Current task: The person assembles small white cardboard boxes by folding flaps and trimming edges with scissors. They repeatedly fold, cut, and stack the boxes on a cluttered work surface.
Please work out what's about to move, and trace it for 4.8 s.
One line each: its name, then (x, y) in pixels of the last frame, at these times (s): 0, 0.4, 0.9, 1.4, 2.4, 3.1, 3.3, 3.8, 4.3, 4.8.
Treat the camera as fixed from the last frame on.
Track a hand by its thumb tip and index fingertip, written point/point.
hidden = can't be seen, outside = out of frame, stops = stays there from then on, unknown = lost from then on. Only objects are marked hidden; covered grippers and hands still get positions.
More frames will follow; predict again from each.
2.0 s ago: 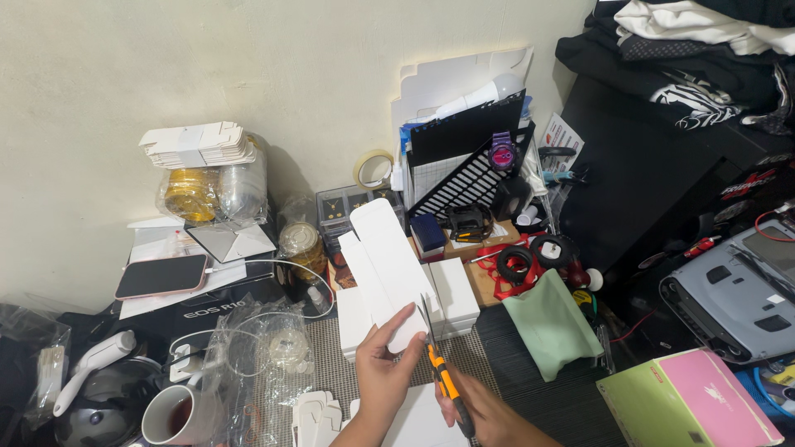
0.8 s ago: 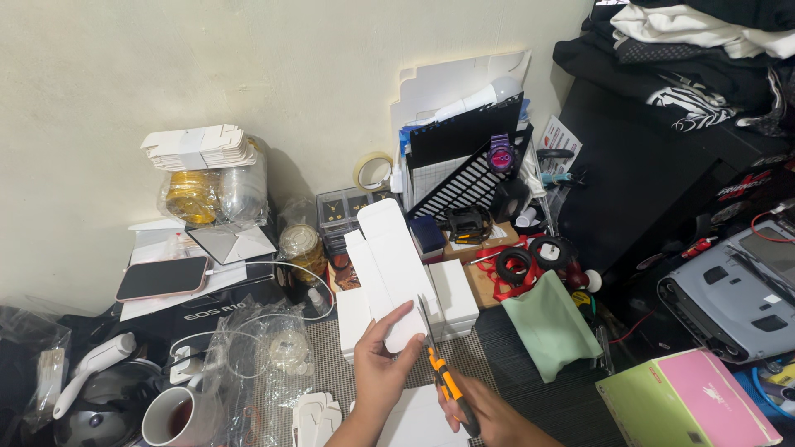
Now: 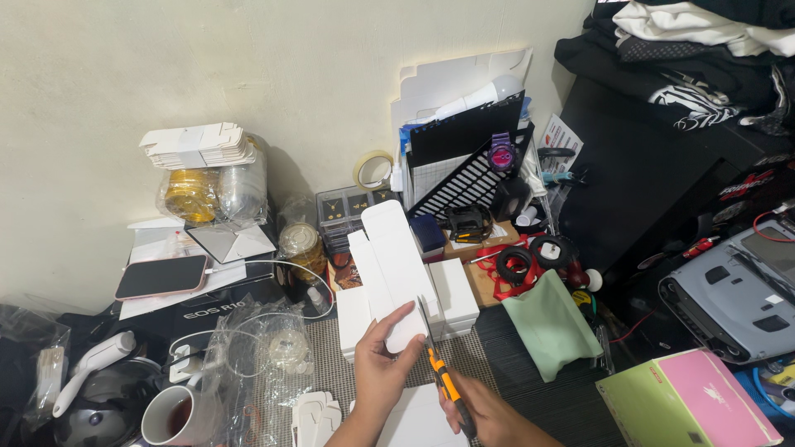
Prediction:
white cardboard box blank: (393, 274) (393, 273) (366, 276) (429, 303) (466, 337) (459, 365) (449, 361) (439, 352) (446, 358) (451, 368)
orange and black scissors: (442, 371) (442, 369) (460, 391) (496, 392) stops
left hand: (423, 340)/(412, 305) (424, 340)/(412, 305) (401, 336)/(388, 313) (428, 359)/(402, 313) (430, 368)/(435, 339) (442, 401)/(438, 337) (435, 398)/(423, 329) (422, 371)/(422, 329) (427, 377)/(425, 332) (441, 384)/(433, 349)
right hand: (443, 395)/(440, 403) (444, 396)/(442, 403) (479, 423)/(483, 406) (514, 419)/(511, 388) (496, 337)/(514, 293) (489, 361)/(486, 336) (479, 360)/(481, 335) (459, 373)/(469, 332) (461, 381)/(463, 354) (469, 379)/(466, 367)

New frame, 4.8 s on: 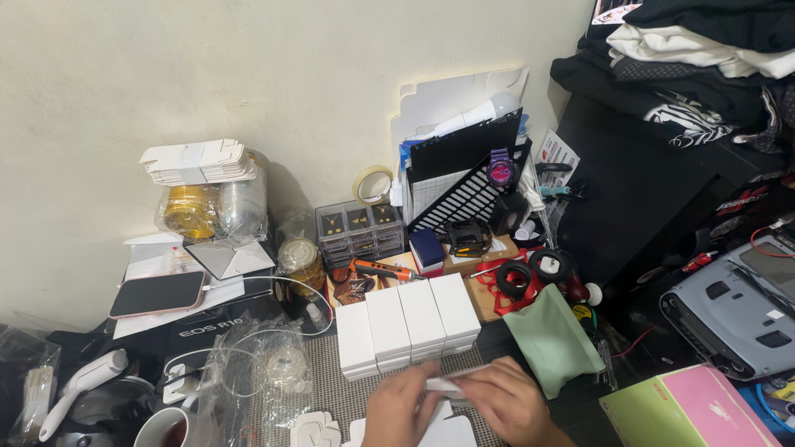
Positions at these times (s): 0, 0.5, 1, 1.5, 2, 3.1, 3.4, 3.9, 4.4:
left hand: (439, 397)/(431, 362) (446, 403)/(422, 340) (460, 407)/(452, 374) (448, 396)/(438, 380) (448, 392)/(436, 377) (436, 381)/(422, 392) (436, 384)/(416, 401) (441, 389)/(430, 393) (444, 393)/(431, 390)
right hand: (468, 393)/(464, 380) (465, 398)/(481, 362) (461, 402)/(455, 376) (464, 384)/(456, 368) (459, 388)/(453, 369) (464, 378)/(453, 375) (467, 376)/(457, 375) (478, 363)/(462, 366) (479, 364)/(469, 369)

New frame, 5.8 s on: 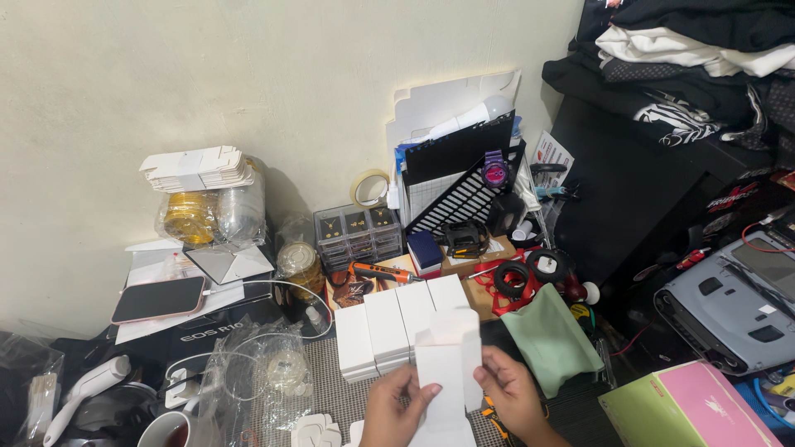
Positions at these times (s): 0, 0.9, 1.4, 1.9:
left hand: (437, 387)/(424, 390) (458, 412)/(427, 345) (460, 415)/(435, 352) (439, 407)/(428, 353)
right hand: (476, 370)/(465, 358) (461, 399)/(483, 358) (461, 401)/(458, 388) (479, 386)/(477, 370)

